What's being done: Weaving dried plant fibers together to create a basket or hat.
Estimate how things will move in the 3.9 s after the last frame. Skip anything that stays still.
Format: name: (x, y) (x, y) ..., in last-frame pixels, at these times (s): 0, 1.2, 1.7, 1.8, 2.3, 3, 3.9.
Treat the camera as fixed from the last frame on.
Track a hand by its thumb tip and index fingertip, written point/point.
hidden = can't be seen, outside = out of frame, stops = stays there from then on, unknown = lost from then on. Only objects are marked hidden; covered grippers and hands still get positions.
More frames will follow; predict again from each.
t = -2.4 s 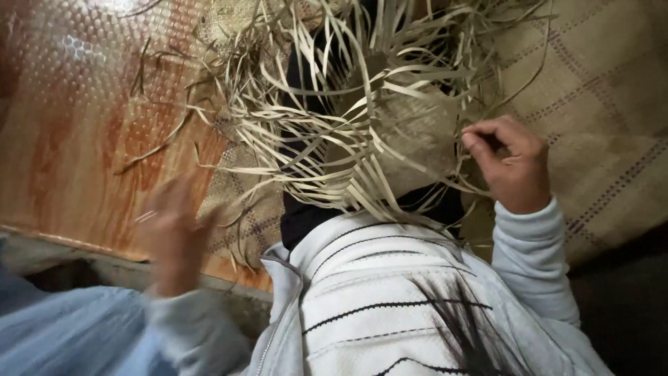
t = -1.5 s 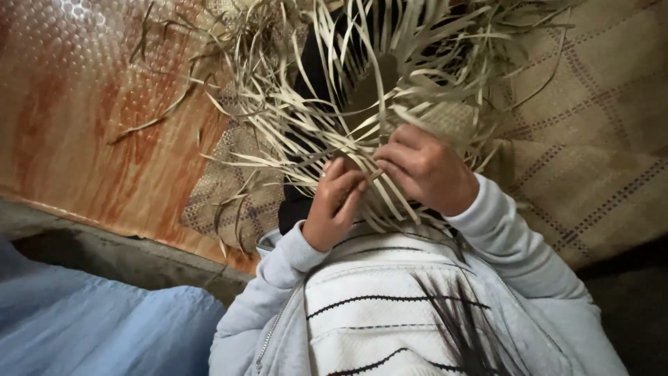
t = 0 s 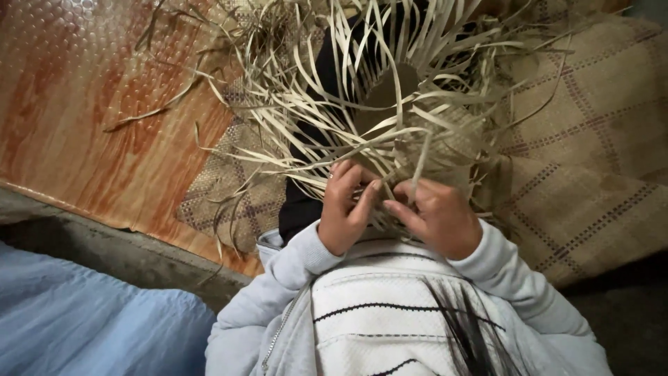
partly woven straw basket: (405, 136) (422, 136) (424, 132) (427, 133) (414, 134) (416, 129) (406, 128)
left hand: (379, 178)/(378, 187) (376, 179)/(384, 183) (378, 178)/(377, 183) (378, 177)/(379, 186) (383, 179)/(377, 184) (386, 176)/(383, 179) (377, 172)/(384, 174)
right hand: (390, 202)/(395, 198) (367, 228)/(372, 211) (397, 191)/(416, 199) (401, 186)/(423, 203) (394, 193)/(424, 210) (395, 171)/(393, 168) (398, 205)/(409, 205)

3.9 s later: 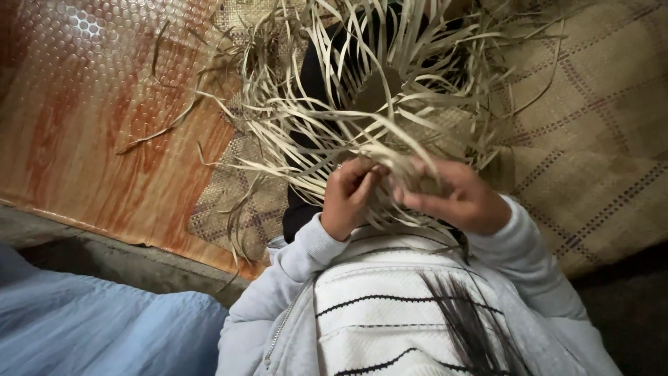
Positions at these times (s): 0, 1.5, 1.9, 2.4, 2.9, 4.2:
partly woven straw basket: (399, 127) (402, 125) (410, 123) (419, 134) (418, 132) (406, 128)
left hand: (375, 173)/(382, 174) (370, 171)/(366, 172) (378, 169)/(381, 166) (325, 104)/(267, 60) unknown
right hand: (394, 203)/(405, 202) (375, 180)/(373, 171) (386, 162)/(378, 160) (378, 180)/(377, 170) (392, 171)/(383, 150) (360, 163)/(368, 157)

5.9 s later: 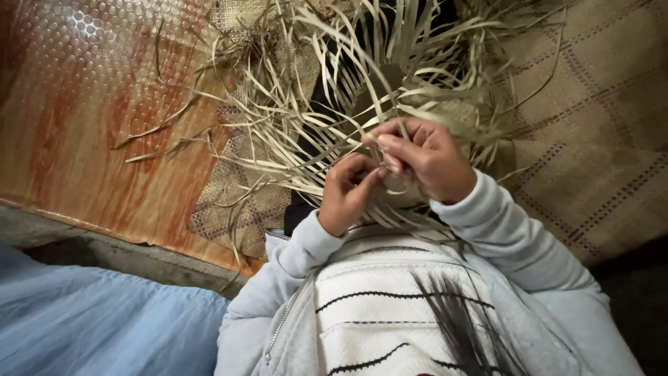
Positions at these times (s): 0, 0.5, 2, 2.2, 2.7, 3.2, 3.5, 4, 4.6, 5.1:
partly woven straw basket: (405, 120) (400, 120) (408, 126) (415, 122) (404, 124) (398, 125) (403, 119) (396, 120) (393, 118) (387, 124)
left hand: (385, 171)/(380, 177) (373, 172)/(378, 170) (389, 164)/(384, 169) (392, 149)/(374, 139) (271, 48)/(271, 53) (177, 2)/(205, 6) (333, 112)/(340, 113) (389, 157)/(378, 148) (351, 141)/(366, 137) (159, 200)/(169, 210)
right hand: (386, 139)/(376, 135) (371, 159)/(381, 157) (398, 152)/(398, 139) (402, 174)/(395, 143) (449, 226)/(457, 215) (509, 238)/(533, 245) (485, 166)/(516, 149) (398, 161)/(400, 161) (418, 141)/(415, 145) (463, 149)/(468, 142)

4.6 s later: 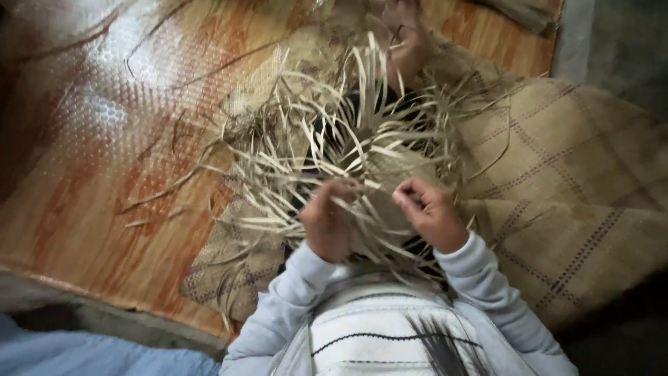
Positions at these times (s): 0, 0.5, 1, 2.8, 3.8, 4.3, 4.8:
partly woven straw basket: (376, 178) (372, 183) (384, 177) (358, 179) (386, 173) stops
left hand: (340, 195)/(352, 192) (159, 254)/(168, 263) (316, 202)/(310, 193) (315, 217)/(314, 201) (289, 184)/(297, 181) (350, 207)/(349, 185) (239, 203)/(238, 202)
right hand: (397, 195)/(395, 199) (436, 201)/(439, 196) (431, 193)/(440, 193) (352, 189)/(341, 184) (364, 196)/(358, 194) (358, 195)/(356, 197) (368, 193)/(368, 199)

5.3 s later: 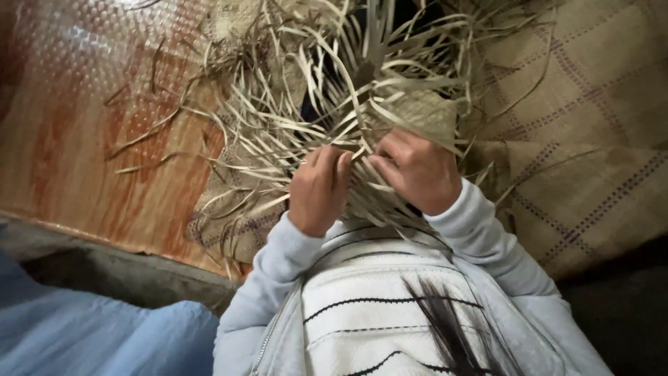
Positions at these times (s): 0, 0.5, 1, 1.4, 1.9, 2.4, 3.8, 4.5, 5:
partly woven straw basket: (391, 125) (392, 127) (389, 129) (382, 130) (389, 136) (387, 142) (391, 133) (385, 131) (385, 132)
left hand: (351, 158)/(347, 158) (358, 165)/(364, 161) (366, 170)/(366, 176) (365, 171)/(365, 166) (373, 178)/(371, 163) (381, 177)/(379, 181) (375, 173)/(379, 173) (373, 170)/(373, 174) (382, 172)/(377, 172)
right hand: (370, 155)/(385, 153) (369, 151)/(370, 148) (354, 140)/(349, 141) (442, 6)/(445, 4) (366, 157)/(372, 146) outside/(420, 7) (361, 144)/(380, 144) (452, 209)/(457, 192) (392, 173)/(390, 172)

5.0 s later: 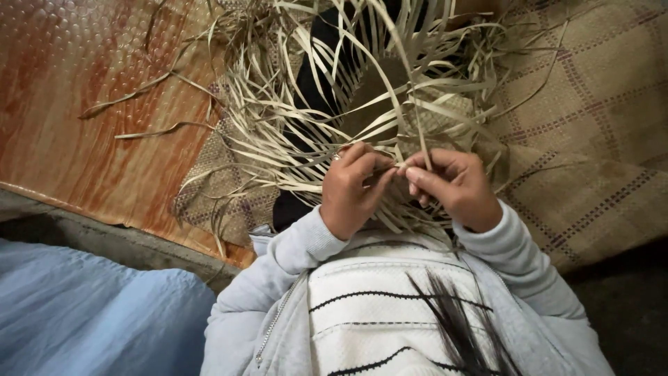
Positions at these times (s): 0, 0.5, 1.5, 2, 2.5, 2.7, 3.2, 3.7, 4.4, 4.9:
left hand: (397, 168)/(392, 167) (384, 155)/(389, 159) (380, 156)/(371, 140) (392, 160)/(387, 159) (386, 164)/(388, 161) (383, 151)/(381, 174) (392, 153)/(383, 144) (382, 160)/(387, 150) (356, 163)/(324, 105) (392, 137)/(388, 109)
right hand: (406, 170)/(404, 168) (387, 154)/(391, 146) (390, 151)/(388, 147) (409, 110)/(419, 115) (572, 160)/(577, 158) (617, 141)/(604, 130) (396, 150)/(394, 146) (391, 136)/(387, 140) (409, 164)/(398, 150) (389, 144)/(373, 135)

